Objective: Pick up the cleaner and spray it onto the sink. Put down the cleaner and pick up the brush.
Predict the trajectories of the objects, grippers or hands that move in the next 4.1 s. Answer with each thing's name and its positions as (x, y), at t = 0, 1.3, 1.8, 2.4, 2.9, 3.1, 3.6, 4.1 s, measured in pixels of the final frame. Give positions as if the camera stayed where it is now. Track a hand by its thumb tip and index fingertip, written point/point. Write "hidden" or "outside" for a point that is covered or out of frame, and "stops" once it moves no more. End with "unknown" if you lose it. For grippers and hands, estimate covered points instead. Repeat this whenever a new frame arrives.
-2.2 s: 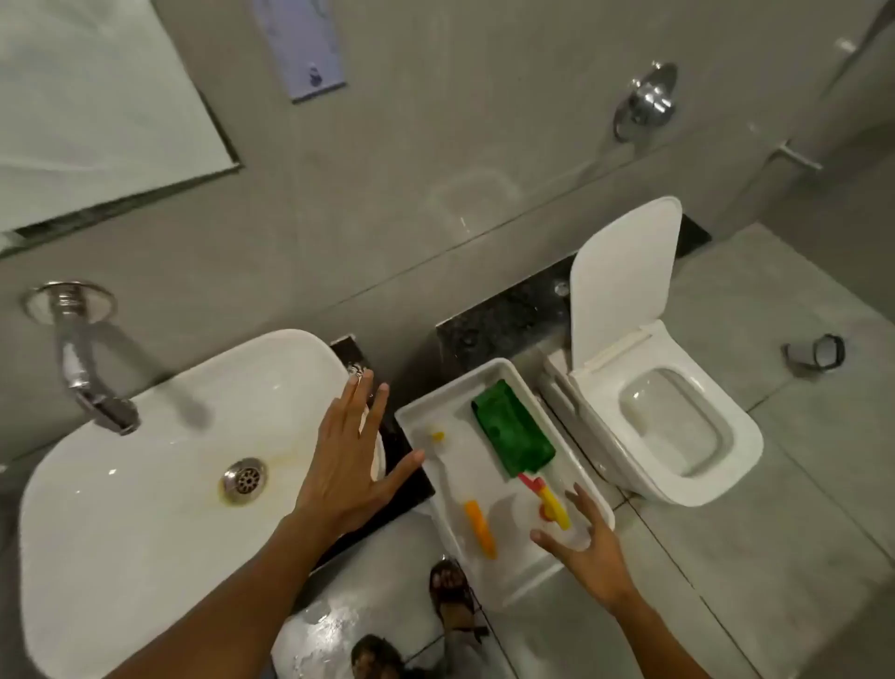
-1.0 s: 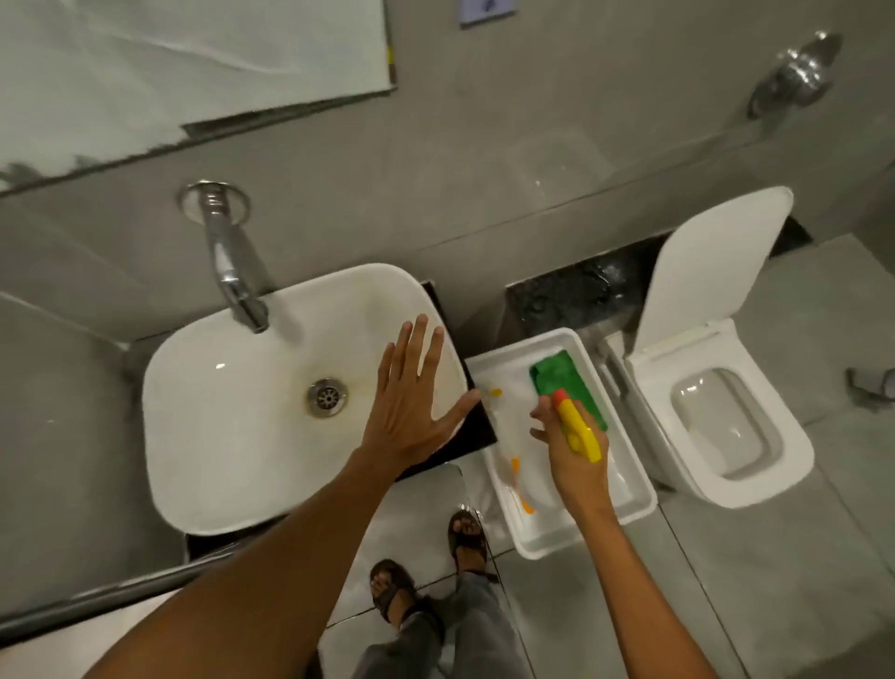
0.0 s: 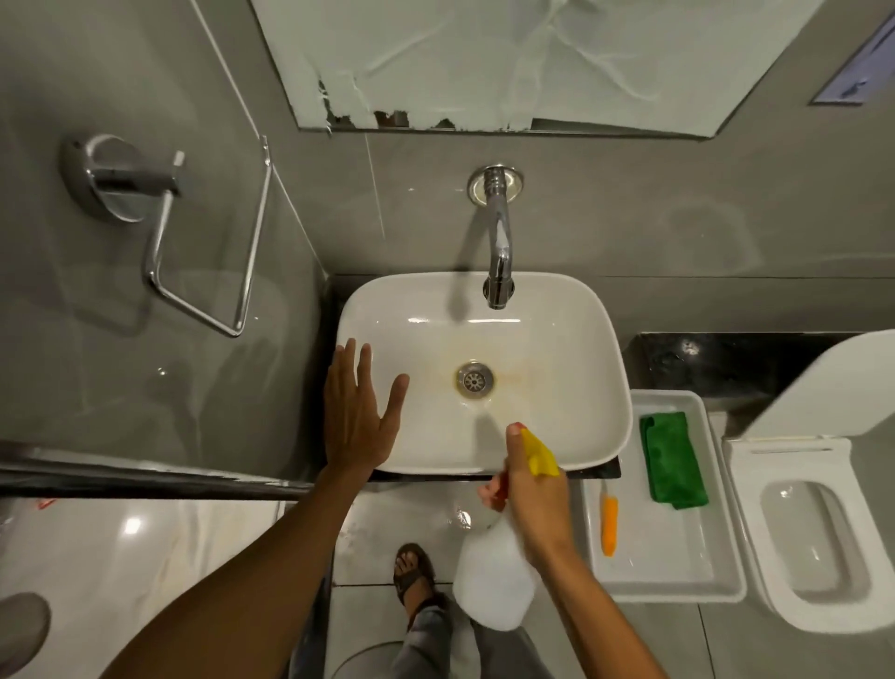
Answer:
white spray bottle with yellow and red trigger: (503, 539) (494, 532) (573, 566) (682, 562) (702, 525) (691, 533) (690, 549) (690, 549)
left hand: (400, 376)/(366, 345) (395, 378)/(368, 356) (397, 378)/(372, 358) (601, 425)/(564, 376) (659, 428)/(643, 370) (654, 428)/(643, 370) (661, 432)/(642, 373) (659, 433)/(638, 374)
right hand: (516, 428)/(497, 463) (492, 412)/(476, 431) (584, 455)/(571, 486) (718, 496)/(722, 481) (707, 496)/(719, 484) (691, 506)/(700, 496) (631, 560)/(641, 565) (617, 502)/(620, 500)

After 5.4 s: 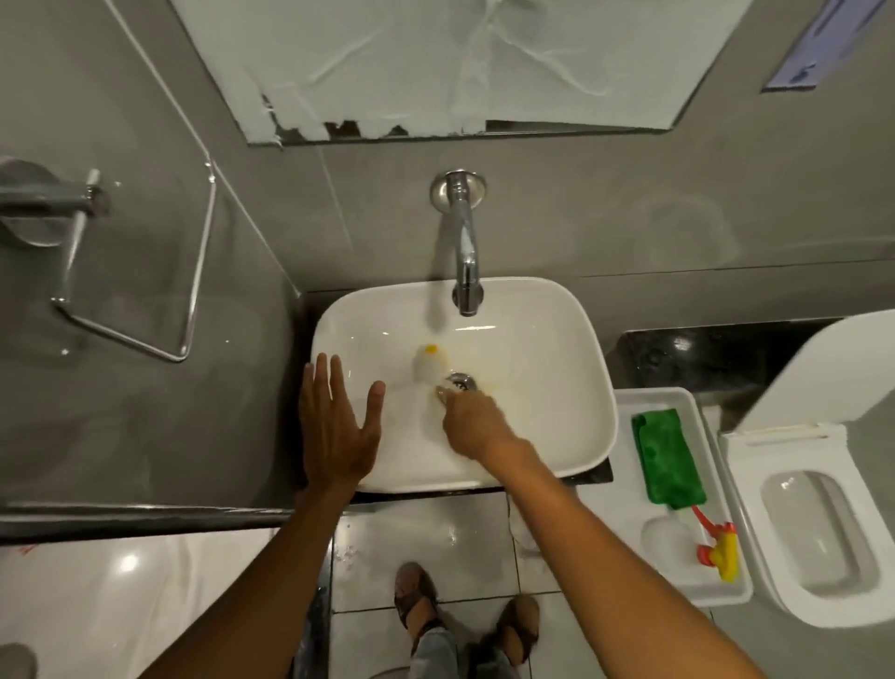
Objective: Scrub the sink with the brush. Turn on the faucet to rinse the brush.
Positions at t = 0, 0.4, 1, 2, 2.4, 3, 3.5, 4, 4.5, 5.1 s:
scrub brush with orange handle: (445, 396) (480, 388) (449, 363) (516, 489) (429, 459) (494, 424) (492, 425) (487, 439) (496, 435) (496, 435)
left hand: (376, 384)/(331, 357) (376, 381)/(341, 365) (371, 380)/(341, 370) (367, 386)/(339, 369) (404, 378)/(380, 374) (484, 291)/(458, 303) (479, 303)/(455, 314) stops
right hand: (458, 410)/(452, 400) (487, 403)/(493, 405) (450, 368)/(462, 382) (527, 501)/(510, 526) (431, 454)/(432, 500) (491, 435)/(499, 456) (489, 439)/(499, 452) (503, 439)/(492, 471) (506, 444)/(498, 480) unknown

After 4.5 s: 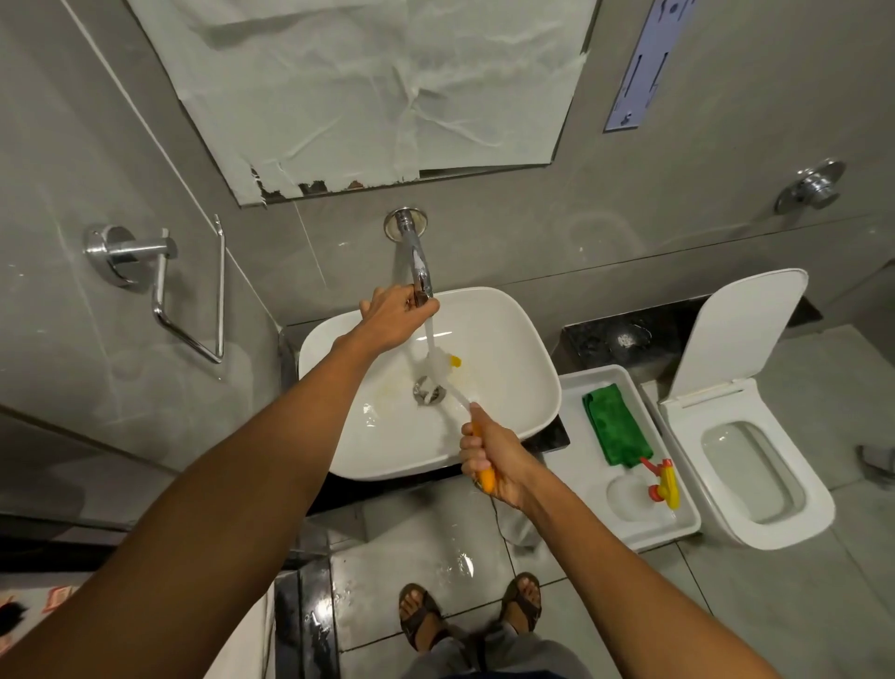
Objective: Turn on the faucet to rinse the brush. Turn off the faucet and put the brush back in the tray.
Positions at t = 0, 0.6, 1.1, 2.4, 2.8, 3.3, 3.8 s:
scrub brush with orange handle: (464, 406) (464, 407) (464, 407) (491, 397) (601, 408) (593, 452) (576, 444)
left hand: (432, 302)/(417, 318) (433, 302)/(417, 319) (436, 301)/(431, 301) (431, 338)/(405, 374) (522, 352)/(499, 370) (580, 379)/(548, 344) (569, 375)/(550, 340)

